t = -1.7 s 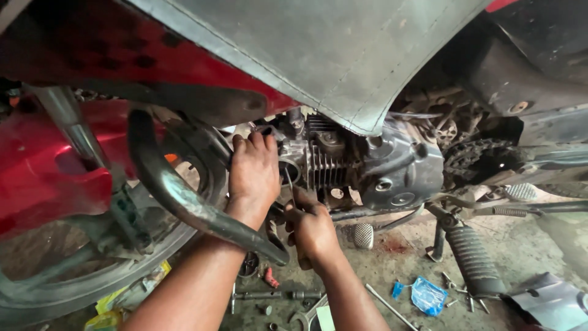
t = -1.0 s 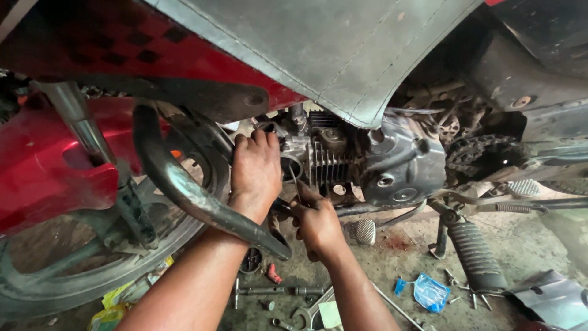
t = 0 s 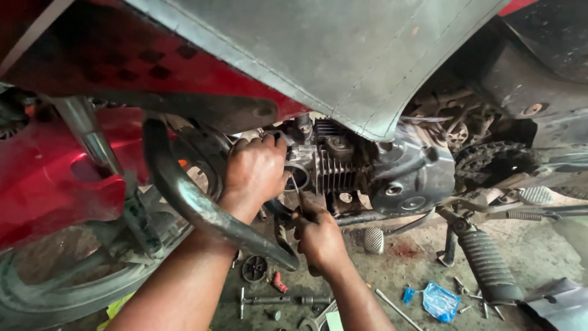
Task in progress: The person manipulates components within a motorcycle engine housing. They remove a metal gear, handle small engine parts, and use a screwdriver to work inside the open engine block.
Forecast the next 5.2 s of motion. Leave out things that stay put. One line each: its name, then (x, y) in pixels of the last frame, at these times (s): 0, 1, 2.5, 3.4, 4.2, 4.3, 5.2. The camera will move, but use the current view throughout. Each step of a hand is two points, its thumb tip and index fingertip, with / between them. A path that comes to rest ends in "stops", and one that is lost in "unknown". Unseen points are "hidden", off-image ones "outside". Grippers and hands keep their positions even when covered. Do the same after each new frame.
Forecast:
screwdriver with amber handle: (304, 219) (307, 217) (309, 213) (309, 226) (310, 234) stops
left hand: (284, 173)/(274, 152) (271, 169)/(272, 148) (291, 178)/(279, 142) stops
right hand: (294, 216)/(299, 190) (299, 214)/(302, 188) (302, 214)/(307, 185) (302, 210)/(305, 192) (302, 226)/(306, 208) stops

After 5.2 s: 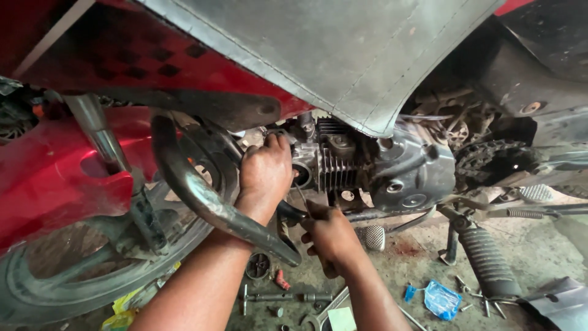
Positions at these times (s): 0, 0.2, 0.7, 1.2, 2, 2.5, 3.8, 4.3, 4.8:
screwdriver with amber handle: (314, 226) (310, 227) (311, 220) (315, 216) (319, 217) (317, 219) (322, 224) (318, 218) (316, 213)
left hand: (292, 171)/(274, 144) (293, 170)/(275, 142) (290, 167)/(274, 139) (289, 167)/(272, 141) (277, 155)/(275, 148) (230, 213)/(218, 209) (275, 198)/(277, 189) (273, 185)/(269, 188) (274, 182)/(269, 180)
right hand: (305, 218)/(308, 201) (302, 224)/(301, 208) (304, 217)/(308, 199) (306, 209)/(308, 190) (307, 208)/(306, 189) (310, 215)/(307, 217) (309, 211)/(304, 195) (307, 209)/(307, 187) (305, 210)/(307, 192)

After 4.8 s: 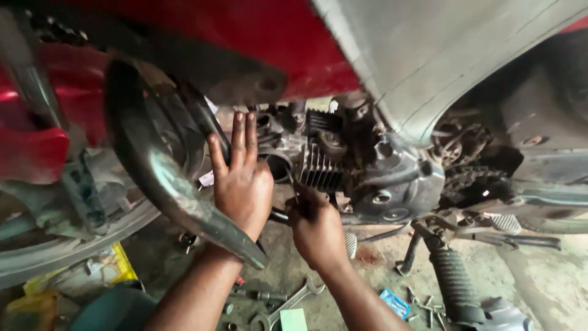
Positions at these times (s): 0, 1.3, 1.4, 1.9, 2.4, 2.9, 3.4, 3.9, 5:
right hand: (291, 205)/(294, 186) (289, 203)/(298, 175) (286, 205)/(297, 168) (285, 206)/(290, 162) (290, 210)/(289, 161) (289, 209)/(287, 160) (291, 208)/(288, 162) (291, 210)/(290, 160) (280, 208)/(285, 158)

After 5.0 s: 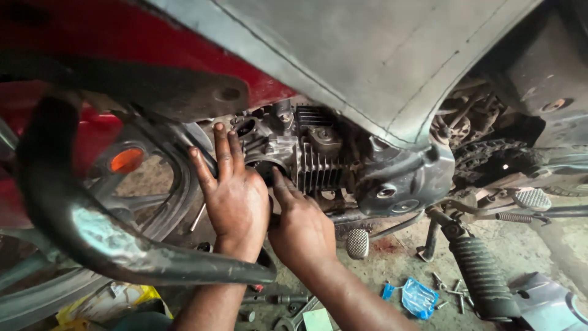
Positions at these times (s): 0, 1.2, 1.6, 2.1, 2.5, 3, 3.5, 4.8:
screwdriver with amber handle: hidden hidden hidden (287, 218) (294, 223) (296, 225) (295, 219) (291, 230)
left hand: (253, 178)/(239, 175) (258, 180)/(246, 174) (271, 170)/(253, 172) (267, 168)/(257, 175) (263, 171)/(256, 173) (259, 181)/(254, 179) (258, 183)/(249, 178) (256, 182)/(248, 174)
right hand: (276, 221)/(276, 166) (280, 222)/(281, 167) (288, 229)/(287, 169) (285, 230)/(286, 180) (290, 226)/(288, 180) (283, 217)/(290, 177) (294, 213)/(286, 171) (278, 209)/(284, 169)

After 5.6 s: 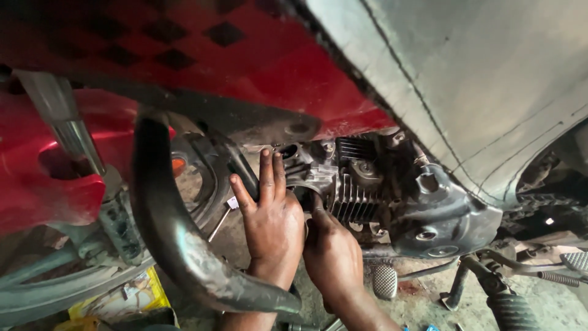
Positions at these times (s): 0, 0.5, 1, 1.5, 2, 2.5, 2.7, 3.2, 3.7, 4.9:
round metal gear: hidden hidden hidden hidden hidden (289, 199) (292, 198) (292, 200) (291, 201) (311, 205)
left hand: (289, 207)/(279, 206) (288, 208)/(279, 204) (294, 204)/(285, 199) (292, 208)/(282, 209) (288, 206)/(280, 204) (280, 246)/(278, 239) (272, 266)/(271, 252) (246, 235)/(244, 225) (264, 239)/(259, 228) (295, 206)/(289, 210)
right hand: (311, 231)/(315, 190) (311, 232)/(316, 191) (312, 241)/(321, 194) (313, 243)/(322, 192) (312, 244)/(317, 190) (301, 247)/(304, 189) (304, 231)/(304, 194) (287, 253)/(298, 195) (289, 243)/(304, 195) (312, 260)/(307, 214)

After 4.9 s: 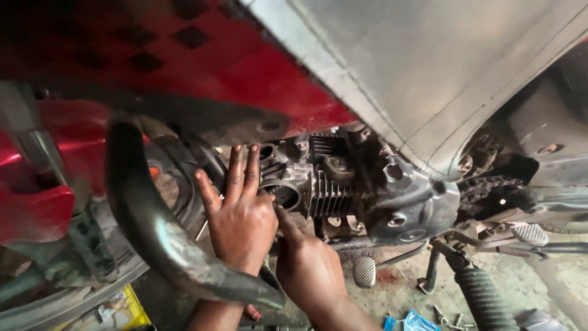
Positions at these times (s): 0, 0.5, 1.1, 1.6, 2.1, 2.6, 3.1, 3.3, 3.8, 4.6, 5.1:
screwdriver with amber handle: hidden (304, 248) (298, 256) (306, 247) (308, 246) (309, 239) (308, 239) (307, 242) (309, 238) (316, 227) (305, 228)
right hand: (287, 249)/(280, 205) (284, 229)/(286, 205) (293, 267)/(282, 244) (296, 244)/(291, 231) (305, 241)/(296, 227) (301, 235)/(298, 214) (301, 236)/(300, 211) (294, 238)/(296, 205) (295, 233)/(293, 205) (300, 228)/(299, 217) (284, 218)/(280, 203)

